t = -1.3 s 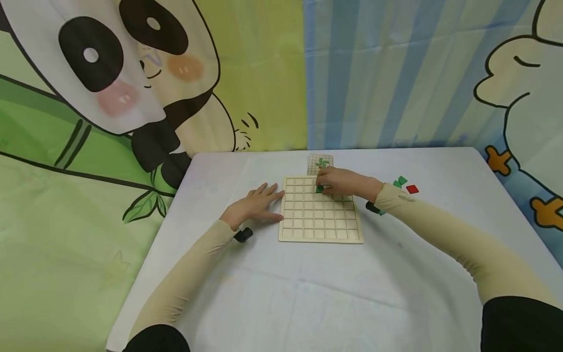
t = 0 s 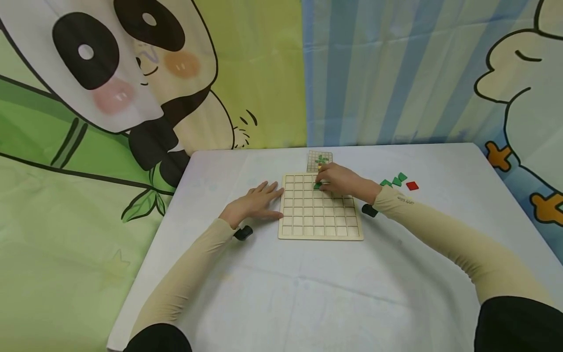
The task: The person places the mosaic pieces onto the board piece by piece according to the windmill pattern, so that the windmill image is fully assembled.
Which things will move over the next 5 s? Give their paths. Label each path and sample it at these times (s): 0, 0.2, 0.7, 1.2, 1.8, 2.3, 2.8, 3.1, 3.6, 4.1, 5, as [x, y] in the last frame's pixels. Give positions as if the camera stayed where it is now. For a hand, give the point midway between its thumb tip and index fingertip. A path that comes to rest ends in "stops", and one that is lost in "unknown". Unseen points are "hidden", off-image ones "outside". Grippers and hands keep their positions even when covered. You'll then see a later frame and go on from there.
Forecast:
green quarter-circle tile: [402, 176] [402, 176] [402, 176] [402, 176] [402, 176] [397, 176] [397, 175] [397, 175] [397, 175] [386, 174] [326, 195]
right hand: [317, 188] [317, 188] [327, 181] [380, 178] [406, 177] [399, 178] [401, 179] [400, 178] [400, 178] [388, 178] [327, 197]

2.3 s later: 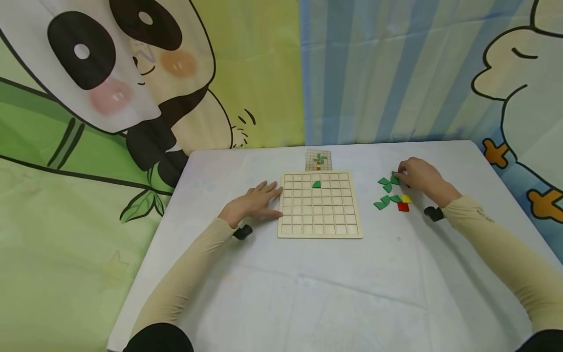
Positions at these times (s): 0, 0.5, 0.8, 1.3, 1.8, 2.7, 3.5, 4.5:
green quarter-circle tile: [395, 174] [396, 174] [395, 173] [396, 173] [384, 172] [325, 193] [316, 191] [317, 190]
right hand: [398, 177] [400, 177] [398, 176] [398, 176] [386, 176] [325, 196] [317, 193] [315, 191]

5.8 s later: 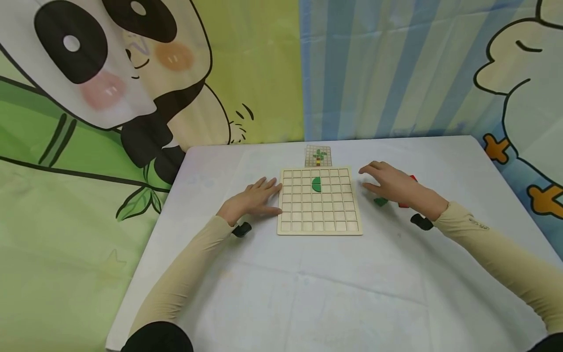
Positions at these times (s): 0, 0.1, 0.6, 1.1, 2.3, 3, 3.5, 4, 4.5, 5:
green quarter-circle tile: [383, 178] [383, 178] [383, 178] [374, 179] [366, 182] [351, 183] [325, 193] [316, 196] stops
right hand: [362, 181] [369, 177] [383, 175] [378, 180] [367, 183] [352, 185] [326, 194] [315, 198] [315, 197] [339, 186]

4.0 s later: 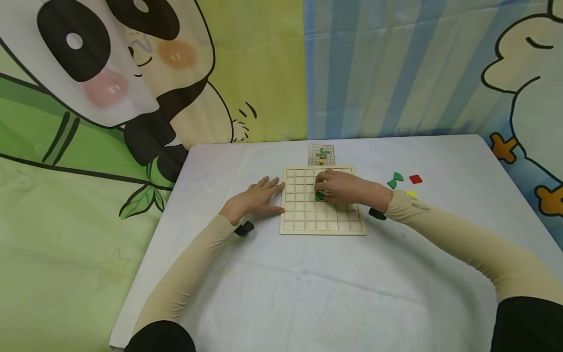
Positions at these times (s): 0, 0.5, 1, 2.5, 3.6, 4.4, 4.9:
green quarter-circle tile: [398, 177] [398, 177] [398, 177] [392, 171] [364, 173] [320, 190] [309, 196]
right hand: [318, 197] [318, 197] [342, 185] [393, 174] [366, 176] [319, 192] [308, 196]

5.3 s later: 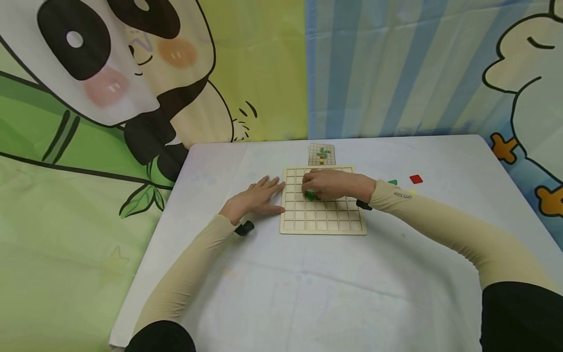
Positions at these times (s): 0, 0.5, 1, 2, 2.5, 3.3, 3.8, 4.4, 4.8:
right hand: [307, 195] [307, 198] [308, 197] [365, 188] [398, 187] [389, 184] [386, 183] stops

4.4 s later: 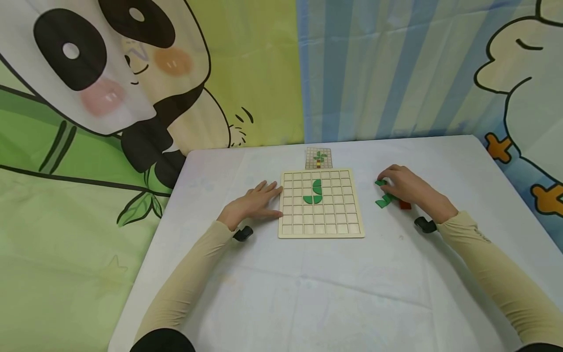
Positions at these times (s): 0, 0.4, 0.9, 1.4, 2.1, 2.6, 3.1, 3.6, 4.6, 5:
green quarter-circle tile: [381, 182] [381, 181] [372, 181] [333, 189] [327, 190] stops
right hand: [380, 185] [380, 185] [371, 184] [334, 192] [327, 192] [328, 192] [326, 192] [324, 194] [352, 188] [382, 196]

